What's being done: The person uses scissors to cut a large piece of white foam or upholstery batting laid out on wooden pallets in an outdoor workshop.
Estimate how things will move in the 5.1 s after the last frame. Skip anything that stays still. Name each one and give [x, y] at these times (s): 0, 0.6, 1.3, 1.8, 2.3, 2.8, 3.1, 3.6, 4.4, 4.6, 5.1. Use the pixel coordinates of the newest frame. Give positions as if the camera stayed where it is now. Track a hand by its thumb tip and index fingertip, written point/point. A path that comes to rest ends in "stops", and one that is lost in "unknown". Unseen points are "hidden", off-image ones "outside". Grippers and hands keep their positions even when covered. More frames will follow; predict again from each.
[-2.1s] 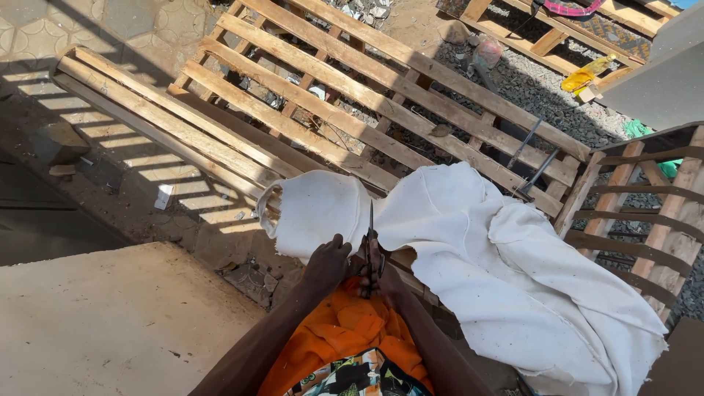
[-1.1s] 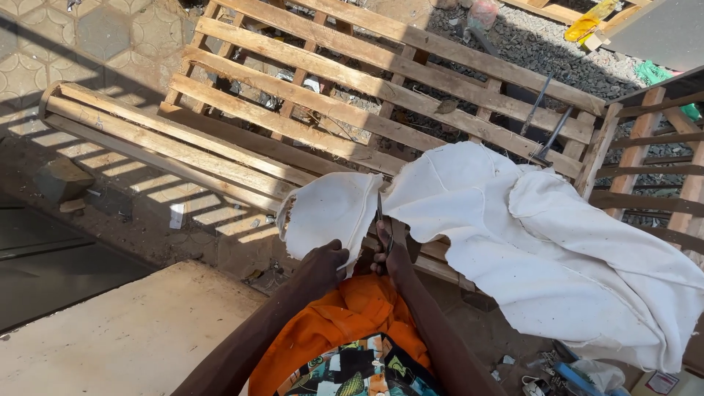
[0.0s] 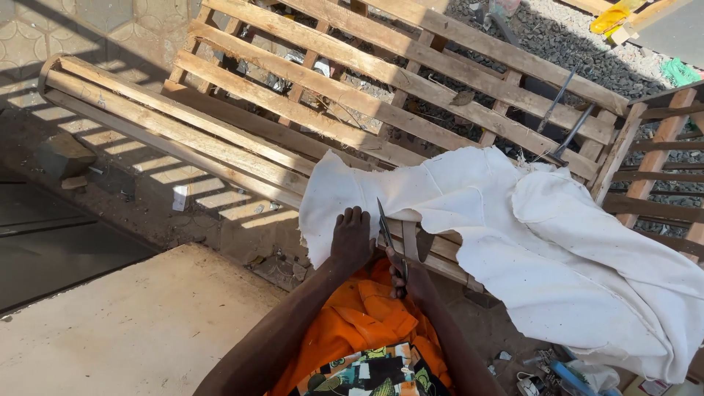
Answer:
large metal scissors: [389, 242] [391, 232] [384, 216] [379, 202] [374, 195] [371, 182] [369, 177] [363, 174] [377, 142] [375, 157] [432, 199]
large white fabric sheet: [519, 236] [524, 236] [523, 232] [520, 228] [520, 224] [516, 225] [511, 224] [500, 228] [504, 240] [512, 240] [542, 254]
short white fabric offcut: hidden hidden hidden hidden hidden hidden hidden [320, 212] [321, 206] [317, 209] [337, 213]
left hand: [372, 234]/[364, 221] [380, 223]/[376, 220] [370, 222]/[362, 227] [366, 224]/[358, 232] [353, 228]/[347, 237] [348, 241]/[343, 248] [345, 244]/[340, 251] [335, 259]/[331, 267] [308, 260]/[309, 265] [286, 249]/[286, 260] [361, 256]/[349, 240]
right hand: [389, 246]/[390, 272] [391, 232]/[385, 267] [385, 222]/[382, 250] [380, 202]/[371, 237] [372, 190]/[372, 220] [371, 185]/[368, 212] [369, 182]/[369, 206] [359, 175]/[369, 198] [367, 141]/[369, 162] [360, 167]/[371, 186] [446, 244]/[410, 234]

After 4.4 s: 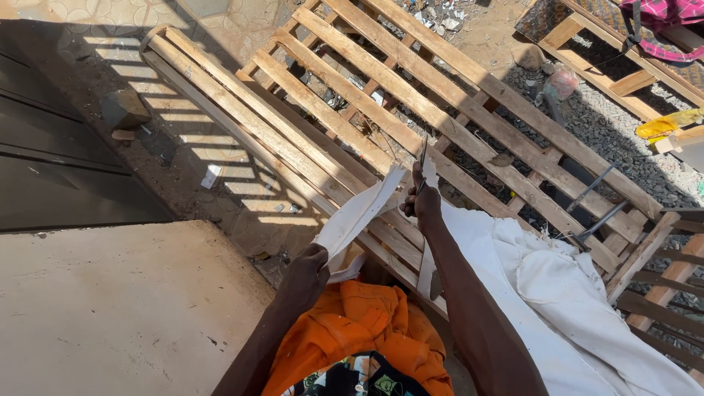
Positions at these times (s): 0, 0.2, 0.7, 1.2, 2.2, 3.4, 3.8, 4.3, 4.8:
large metal scissors: [420, 176] [417, 188] [471, 236] [419, 225] [620, 233] [504, 312] [533, 333] [528, 313] [506, 262]
large white fabric sheet: [530, 295] [542, 293] [567, 316] [567, 316] [537, 257] [529, 308] [547, 325] [551, 335] [608, 378]
short white fabric offcut: [354, 218] [352, 219] [371, 227] [373, 239] hidden hidden hidden hidden hidden
left hand: [328, 264]/[327, 269] [313, 247]/[311, 257] [381, 274]/[375, 255] [357, 249]/[368, 230] [299, 103]/[318, 87] [454, 312]/[424, 316] [468, 319]/[431, 314] [475, 353]/[458, 360] [458, 280]/[448, 286]
right hand: [412, 172]/[407, 192] [401, 192]/[405, 213] [475, 280]/[440, 263] [388, 276]/[409, 271] [563, 262]/[605, 261] [487, 341]/[497, 352] [523, 368]/[532, 375] [509, 316]/[499, 328] [488, 285]/[487, 289]

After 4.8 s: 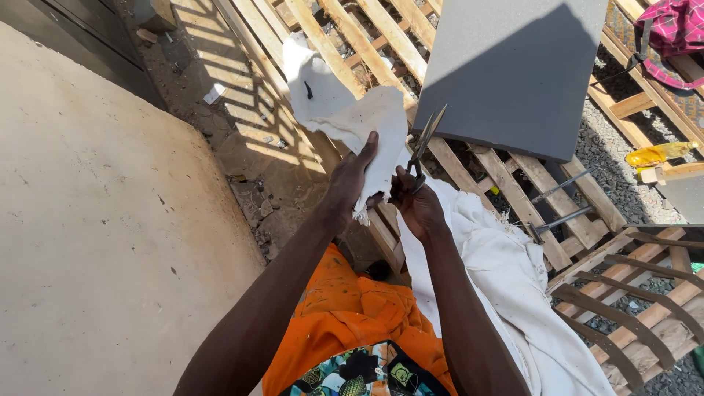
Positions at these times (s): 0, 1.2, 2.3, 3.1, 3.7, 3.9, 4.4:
large metal scissors: [420, 152] [415, 314] [384, 282] [375, 268] [371, 256] [369, 250] [365, 235]
large white fabric sheet: [468, 242] [438, 246] [426, 239] [420, 233] [415, 230] stops
left hand: [365, 139]/[364, 164] [382, 274]/[386, 278] [376, 281]/[378, 290] [379, 280]/[369, 279] [379, 286]/[376, 279] [377, 293]/[377, 285] [378, 295]/[375, 291]
right hand: [399, 170]/[399, 178] [430, 324]/[431, 360] [389, 286]/[390, 322] [376, 277]/[386, 307] [375, 267]/[388, 292] [373, 249]/[381, 284] [365, 234]/[377, 263]

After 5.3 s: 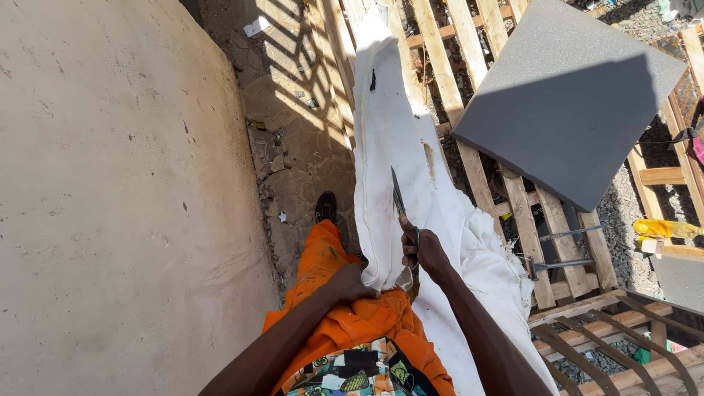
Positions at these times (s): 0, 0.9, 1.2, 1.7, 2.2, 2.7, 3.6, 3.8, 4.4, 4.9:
large metal scissors: [401, 212] [391, 199] [388, 187] [391, 196] [389, 186] [388, 175] [387, 145] [386, 139] [385, 122] [383, 107]
large white fabric sheet: [445, 233] [444, 207] [447, 222] [456, 224] [449, 218] [446, 223] [444, 203] [446, 188] [445, 184] [444, 178]
left hand: [383, 294]/[367, 265] [382, 178]/[375, 177] [378, 184]/[371, 186] [383, 183]/[381, 179] [375, 191]/[375, 191] [365, 201]/[369, 200] [368, 194]/[365, 196] [376, 186]/[371, 188] [368, 191]/[367, 191] [368, 189]/[369, 186]
right hand: [400, 217]/[402, 245] [396, 210]/[387, 239] [392, 193]/[378, 227] [392, 202]/[378, 234] [395, 190]/[376, 226] [394, 182]/[385, 215] [388, 149]/[385, 181] [390, 137]/[383, 176] [387, 121]/[377, 157] [385, 103]/[378, 140]

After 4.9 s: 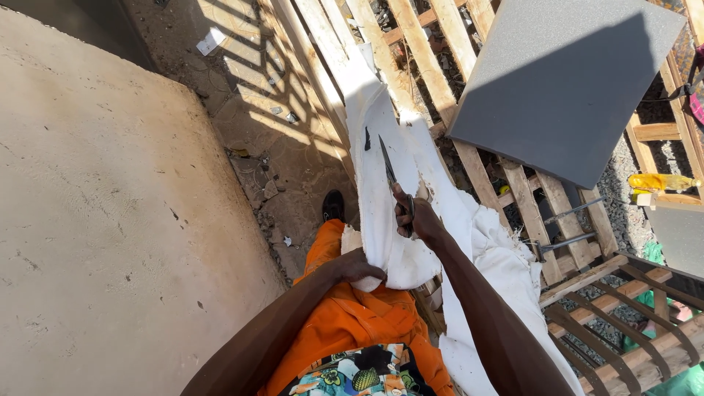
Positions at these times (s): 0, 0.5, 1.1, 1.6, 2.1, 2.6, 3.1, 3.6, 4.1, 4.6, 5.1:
large metal scissors: [394, 183] [399, 173] [404, 183] [387, 175] [391, 152] [386, 140] [383, 146] [385, 136] [379, 120] [379, 118] [385, 131]
large white fabric sheet: [468, 244] [470, 240] [486, 253] [475, 229] [479, 221] [488, 217] [489, 213] [473, 213] [470, 198] [475, 197] [478, 209]
long white fabric strip: hidden hidden hidden hidden hidden hidden [345, 100] [351, 95] [347, 85] [337, 91] [357, 87]
left hand: [392, 271]/[389, 252] [380, 268]/[372, 258] [341, 187]/[327, 163] [373, 156]/[369, 143] [371, 148]/[374, 141] [356, 136]/[361, 131] [328, 96]/[328, 132] [351, 124]/[347, 132] [340, 119]/[326, 128] [317, 127]/[301, 107] [370, 118]/[358, 122]
right hand: [397, 184]/[394, 215] [400, 178]/[396, 205] [405, 186]/[398, 213] [393, 182]/[382, 210] [394, 158]/[381, 189] [396, 141]/[370, 173] [385, 154]/[375, 185] [389, 141]/[368, 177] [380, 126]/[369, 157] [378, 119]/[370, 149] [392, 137]/[377, 174]

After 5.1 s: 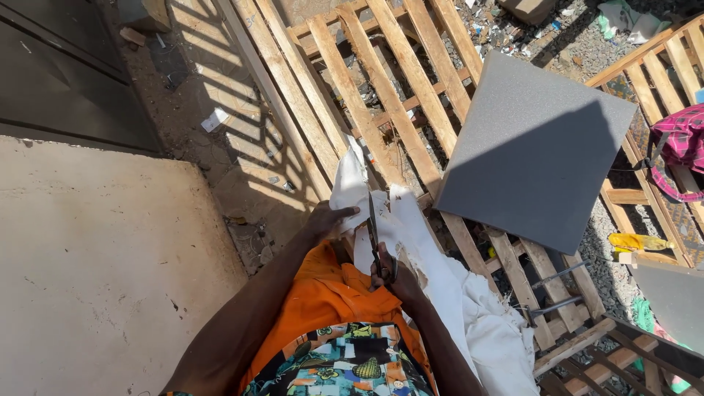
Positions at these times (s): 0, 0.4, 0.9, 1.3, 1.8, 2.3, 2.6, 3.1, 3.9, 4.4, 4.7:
large metal scissors: [374, 236] [362, 225] [367, 219] [365, 213] [365, 210] [383, 231] [401, 234] [365, 204] [452, 224] [445, 321] [429, 299]
large white fabric sheet: [462, 303] [459, 299] [460, 300] [459, 298] [462, 298] [466, 302] [466, 302] [466, 302] [466, 302] [503, 363] [510, 382]
long white fabric strip: [349, 192] [346, 188] [344, 190] [341, 194] [334, 197] [313, 192] [297, 193] [324, 230] [325, 149] stops
left hand: [360, 222]/[350, 220] [353, 215]/[342, 219] [347, 217]/[337, 221] [338, 223]/[325, 227] [325, 228]/[314, 232] [278, 211]/[270, 221] [233, 210]/[230, 223] [306, 229]/[305, 251] [353, 200]/[341, 200] [380, 256]/[374, 256] [383, 245]/[364, 242]
right hand: [380, 244]/[368, 274] [373, 225]/[355, 255] [376, 216]/[359, 248] [368, 214]/[353, 240] [371, 210]/[358, 238] [388, 234]/[372, 256] [403, 240]/[387, 259] [353, 216]/[346, 227] [418, 236]/[429, 247] [410, 331]/[415, 341] [401, 317]/[411, 327]

